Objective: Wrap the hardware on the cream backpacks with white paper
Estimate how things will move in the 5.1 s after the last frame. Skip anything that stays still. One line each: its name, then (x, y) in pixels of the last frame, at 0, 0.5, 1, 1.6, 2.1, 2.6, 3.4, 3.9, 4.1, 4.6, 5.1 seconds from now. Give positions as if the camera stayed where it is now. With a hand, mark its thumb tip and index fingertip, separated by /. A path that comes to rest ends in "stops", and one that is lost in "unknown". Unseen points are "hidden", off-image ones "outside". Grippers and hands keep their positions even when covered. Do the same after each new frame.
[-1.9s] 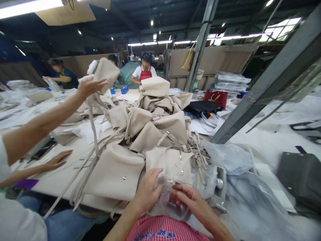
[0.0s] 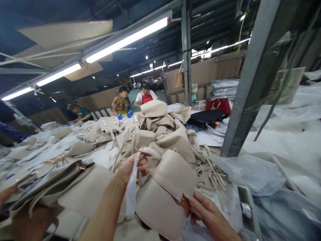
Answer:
cream backpack: (166, 194) (153, 206) (131, 228) (154, 214) (161, 200) (163, 202) (162, 207) (161, 206) (160, 207) (157, 208) (154, 205)
long white paper strip: (131, 187) (144, 176) hidden hidden hidden hidden hidden hidden hidden hidden hidden
small white paper piece: hidden hidden hidden hidden hidden hidden hidden hidden (215, 213) (175, 214) (149, 216)
left hand: (147, 156)/(148, 158) (144, 179)/(150, 176) (110, 188)/(110, 195) (152, 177)/(160, 181) (158, 213)/(158, 225) (153, 206)/(153, 220) (146, 204)/(148, 210) (146, 208)/(149, 214) (146, 209)/(148, 214) (147, 210)/(146, 216) (148, 212)/(146, 220)

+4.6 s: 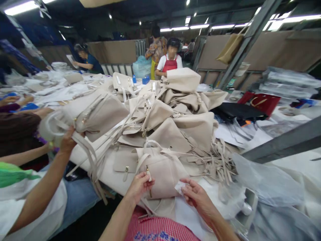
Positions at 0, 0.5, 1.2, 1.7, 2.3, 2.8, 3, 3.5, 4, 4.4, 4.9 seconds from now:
cream backpack: (160, 175) (157, 171) (157, 176) (152, 178) stops
small white paper piece: (180, 187) (152, 179) (149, 182) (148, 183) (148, 188) (147, 187) (148, 187) (147, 186) stops
left hand: (153, 175)/(149, 177) (153, 176)/(149, 180) (151, 178)/(148, 183) (148, 181)/(146, 185) (147, 180)/(145, 186) (147, 182)/(145, 186) (147, 182)/(144, 188) (147, 183)/(145, 188) (147, 183)/(143, 187) (146, 185)/(141, 184) (144, 181)/(143, 185)
right hand: (182, 187)/(180, 182) (153, 180)/(155, 172) (150, 178)/(154, 180) (147, 182)/(152, 179) (148, 186)/(154, 187) (150, 190)/(154, 189) (149, 189)/(153, 189) (145, 185)/(148, 185) (145, 183)/(147, 184) (147, 181)/(147, 185) (143, 181)/(146, 187)

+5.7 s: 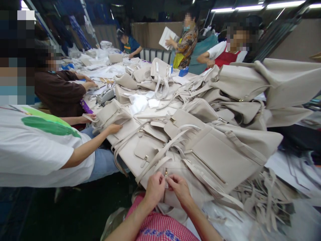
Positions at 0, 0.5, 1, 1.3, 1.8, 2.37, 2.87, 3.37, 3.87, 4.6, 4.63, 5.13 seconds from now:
cream backpack: (176, 179) (176, 179) (177, 179) (178, 180) (177, 180) (175, 180) (176, 181) (181, 184) (181, 184) (181, 183) (181, 182) (179, 181)
small white paper piece: (166, 181) (167, 181) (168, 180) (168, 181) (167, 181) (167, 182) (167, 180) (168, 178) (168, 178) (166, 177) stops
left hand: (164, 181)/(165, 183) (168, 180)/(165, 183) (169, 180)/(167, 185) (169, 179)/(168, 185) (167, 181)/(168, 185) (168, 181)/(165, 186) (167, 178)/(165, 185) (171, 175)/(169, 181) (171, 178)/(168, 181) (166, 176)/(167, 175) stops
right hand: (165, 177)/(166, 182) (166, 178)/(167, 182) (165, 183)/(165, 180) (166, 183)/(164, 180) (167, 182)/(166, 183) (166, 179)/(167, 184) (164, 182)/(164, 181) (167, 183)/(166, 173) (165, 183)/(165, 175) (203, 212)/(198, 207) (215, 223)/(209, 221) outside

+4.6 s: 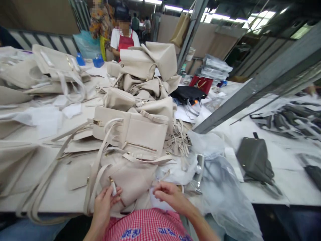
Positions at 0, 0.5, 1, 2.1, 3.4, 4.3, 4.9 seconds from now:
cream backpack: (130, 179) (128, 180) (131, 180) (123, 183) (124, 183) stops
small white paper piece: (114, 189) (114, 186) (115, 188) hidden (110, 198) (110, 196) (110, 200)
left hand: (114, 187)/(114, 186) (114, 185)/(115, 185) (115, 184)/(115, 187) (107, 199)/(110, 187) (112, 199)/(109, 197) (109, 204)/(111, 206) (108, 195)/(115, 201)
right hand: (156, 193)/(153, 195) (201, 183)/(201, 190) (180, 206)/(188, 215) (111, 193)/(116, 194) (105, 199)/(112, 194) stops

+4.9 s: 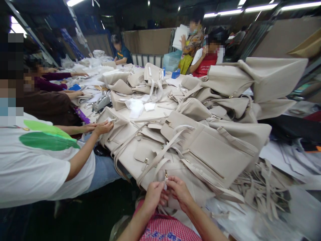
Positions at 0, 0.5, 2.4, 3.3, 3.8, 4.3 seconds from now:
cream backpack: (177, 182) (176, 182) (155, 171) (137, 106) stops
cream backpack: (219, 153) (219, 153) (219, 153) (219, 153) (208, 165) (226, 162)
left hand: (165, 179)/(166, 189) (168, 184)/(168, 189) (141, 161)/(141, 159) (169, 147)/(167, 146) (176, 155)/(175, 153) (193, 163)/(194, 170)
right hand: (165, 180)/(168, 182) (168, 177)/(167, 182) (220, 157)/(210, 152) (210, 167)/(210, 161) (206, 184)/(202, 182) (227, 183)/(223, 184)

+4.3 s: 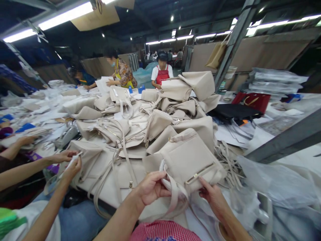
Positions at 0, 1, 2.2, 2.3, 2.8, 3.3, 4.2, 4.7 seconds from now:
cream backpack: (188, 161) (151, 240) (175, 173) (176, 171) (206, 113) (168, 145) (128, 171) (117, 176)
loose cream strap: hidden hidden hidden hidden hidden (206, 155) (195, 140) (153, 180)
right hand: (199, 178)/(198, 180) (159, 174)/(158, 155) (164, 170)/(162, 169) (164, 170)/(162, 169) (196, 156)/(192, 153) (202, 149)/(202, 152) (193, 144)/(198, 148) (147, 159)/(149, 159)

